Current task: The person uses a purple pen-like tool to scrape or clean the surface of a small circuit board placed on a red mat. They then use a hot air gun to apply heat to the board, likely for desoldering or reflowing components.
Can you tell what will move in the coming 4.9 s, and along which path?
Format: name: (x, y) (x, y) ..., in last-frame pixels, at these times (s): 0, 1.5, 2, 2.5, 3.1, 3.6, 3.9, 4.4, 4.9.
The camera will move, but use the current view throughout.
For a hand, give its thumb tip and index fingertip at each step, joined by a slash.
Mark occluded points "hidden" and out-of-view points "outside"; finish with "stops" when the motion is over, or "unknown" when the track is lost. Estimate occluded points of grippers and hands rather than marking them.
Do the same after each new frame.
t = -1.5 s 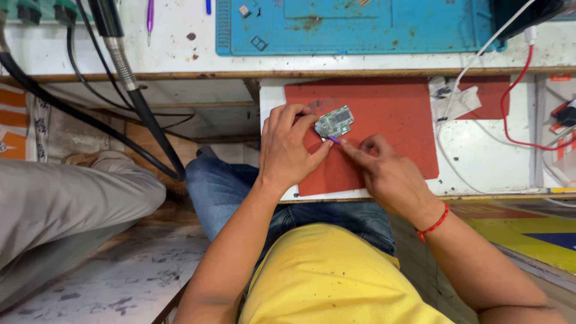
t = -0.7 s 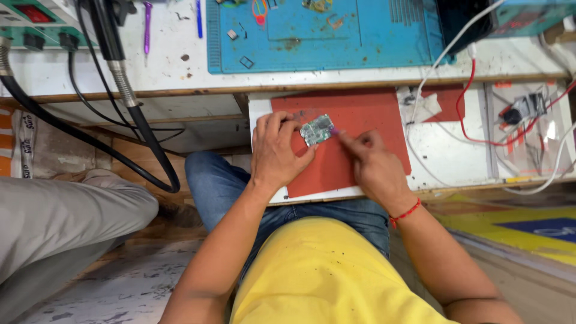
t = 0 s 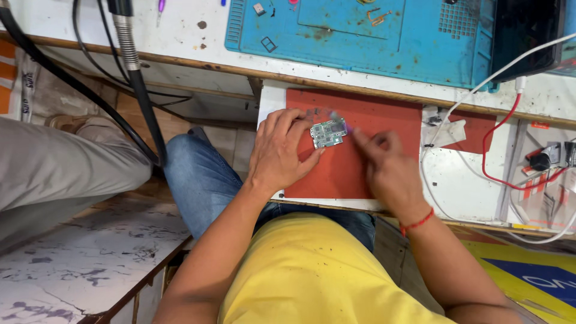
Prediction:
purple-handled cleaning brush: (347, 129) (327, 147) (326, 145) (329, 145) (337, 142) (329, 145) (342, 134) (331, 154) (352, 125)
right hand: (374, 159)/(356, 133) (362, 179)/(336, 151) (355, 171)/(335, 144) (357, 171)/(334, 147) (363, 174)/(342, 146) (356, 172)/(339, 145) (366, 170)/(348, 140) (355, 172)/(336, 143) (366, 164)/(355, 132)

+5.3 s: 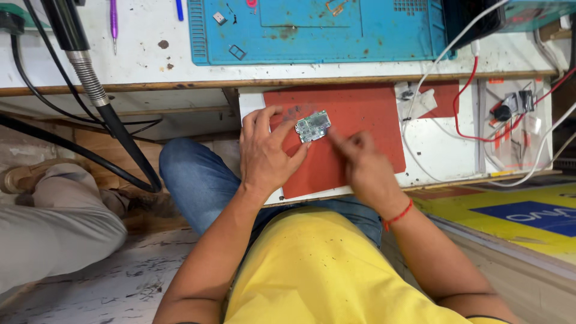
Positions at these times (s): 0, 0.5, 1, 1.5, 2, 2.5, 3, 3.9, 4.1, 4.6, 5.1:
purple-handled cleaning brush: (326, 128) (327, 137) (327, 143) (334, 117) (325, 134) (320, 136) (312, 145) (318, 139) (325, 130) (316, 141) (333, 135)
right hand: (356, 160)/(334, 132) (348, 166)/(331, 131) (357, 163)/(332, 137) (358, 154)/(340, 127) (353, 160)/(330, 136) (353, 163)/(330, 136) (344, 168)/(320, 143) (350, 163)/(324, 139) (353, 155)/(331, 133) (348, 163)/(324, 140) (359, 164)/(339, 138)

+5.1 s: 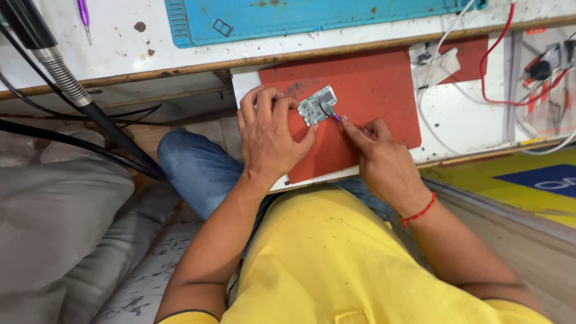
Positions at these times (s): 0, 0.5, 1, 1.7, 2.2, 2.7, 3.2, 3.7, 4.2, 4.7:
purple-handled cleaning brush: (336, 116) (341, 109) (320, 127) (321, 113) (318, 107) (323, 103) (332, 95) (326, 97) (313, 114) (307, 121)
left hand: (313, 127)/(294, 108) (312, 127)/(294, 107) (312, 129)/(294, 106) (310, 118)/(292, 100) (314, 122)/(296, 87) (307, 126)/(286, 92) (302, 131)/(285, 110) (308, 125)/(290, 100) (308, 127)/(290, 107) (302, 127)/(285, 104)
right hand: (365, 145)/(342, 118) (364, 135)/(347, 107) (359, 149)/(329, 124) (364, 133)/(337, 109) (354, 130)/(326, 108) (343, 127)/(323, 107) (357, 127)/(337, 101) (350, 128)/(329, 102) (349, 138)/(319, 114) (343, 138)/(314, 116)

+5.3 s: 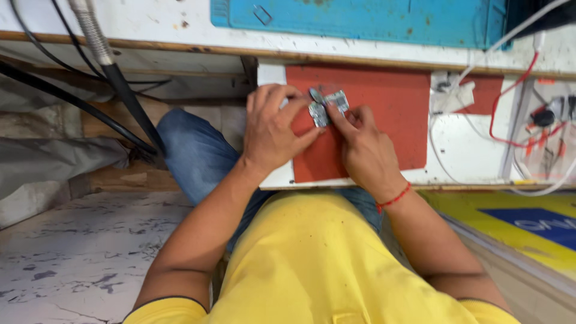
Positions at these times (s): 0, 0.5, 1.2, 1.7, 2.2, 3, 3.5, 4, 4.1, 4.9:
small green circuit board: (328, 108) (330, 111) (332, 117) (335, 118) (338, 117) (352, 105) (367, 94) (337, 124) (331, 128) (328, 126)
purple-handled cleaning brush: (325, 103) (356, 100) (352, 104) (353, 103) (362, 101) (353, 115) (375, 110) (371, 110) (341, 135) (336, 128)
left hand: (320, 135)/(310, 107) (320, 132)/(312, 107) (322, 136)/(314, 109) (329, 140)/(316, 108) (331, 138)/(314, 111) (332, 140)/(324, 102) (353, 133)/(341, 91) (335, 144)/(321, 122) (329, 150)/(315, 126) (321, 149)/(305, 126)
right hand: (355, 144)/(332, 113) (375, 138)/(360, 106) (373, 138)/(356, 111) (375, 137)/(358, 106) (380, 137)/(365, 107) (374, 149)/(359, 116) (391, 145)/(379, 111) (385, 146)/(377, 114) (366, 166)/(346, 135) (361, 158)/(340, 128)

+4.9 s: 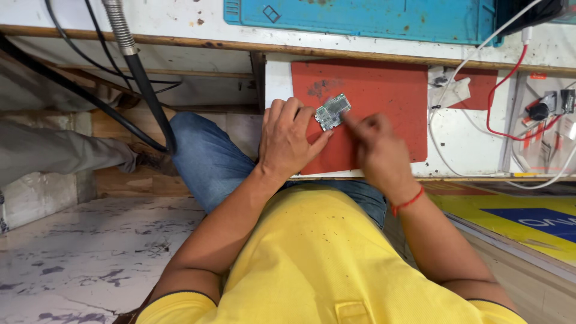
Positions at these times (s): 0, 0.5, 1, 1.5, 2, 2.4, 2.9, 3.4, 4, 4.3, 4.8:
purple-handled cleaning brush: (340, 114) (344, 107) (349, 108) (345, 108) (347, 97) (337, 118) (332, 132) (346, 97) (337, 122) (340, 117) (343, 120)
left hand: (326, 133)/(311, 112) (325, 137)/(311, 117) (325, 134)/(310, 117) (324, 134)/(312, 111) (324, 133)/(311, 114) (323, 134)/(311, 114) (322, 136)/(309, 111) (326, 134)/(314, 110) (319, 132)/(315, 110) (322, 130)/(319, 106) (324, 128)/(320, 102)
right hand: (364, 143)/(344, 113) (365, 140)/(347, 113) (371, 140)/(354, 111) (367, 139)/(348, 112) (369, 133)/(351, 104) (363, 144)/(341, 120) (358, 148)/(333, 120) (372, 136)/(352, 106) (364, 153)/(343, 120) (366, 144)/(345, 113) (365, 139)/(346, 108)

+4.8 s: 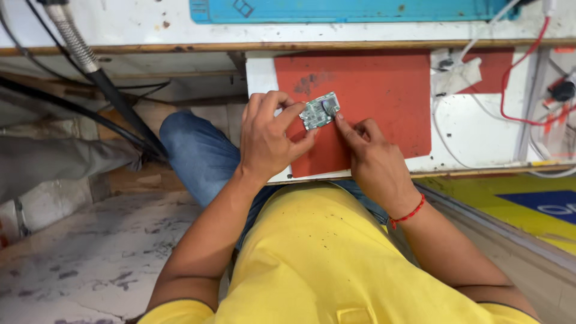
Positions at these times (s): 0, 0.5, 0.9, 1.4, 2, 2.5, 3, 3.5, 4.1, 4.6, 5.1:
small green circuit board: (320, 111) (322, 96) (323, 109) (320, 112) (323, 112) (318, 103) (318, 105) (316, 112) (314, 108) (304, 111) (316, 110)
purple-handled cleaning brush: (333, 112) (328, 99) (334, 108) (338, 117) (328, 130) (319, 112) (317, 115) (321, 128) (343, 93) (306, 125) (313, 120)
left hand: (312, 122)/(305, 96) (313, 121)/(306, 96) (313, 123)/(306, 96) (311, 123)/(306, 97) (312, 127)/(305, 101) (311, 127)/(297, 104) (308, 127)/(294, 106) (307, 128)/(291, 102) (307, 127)/(294, 100) (303, 131)/(288, 107) (314, 135)/(294, 109)
right hand: (358, 132)/(335, 99) (357, 135)/(333, 105) (356, 133)/(336, 104) (357, 132)/(340, 104) (355, 148)/(331, 119) (356, 138)/(328, 115) (351, 141)/(325, 117) (347, 146)/(318, 118) (359, 125)/(345, 98) (338, 152)/(313, 125) (343, 149)/(318, 124)

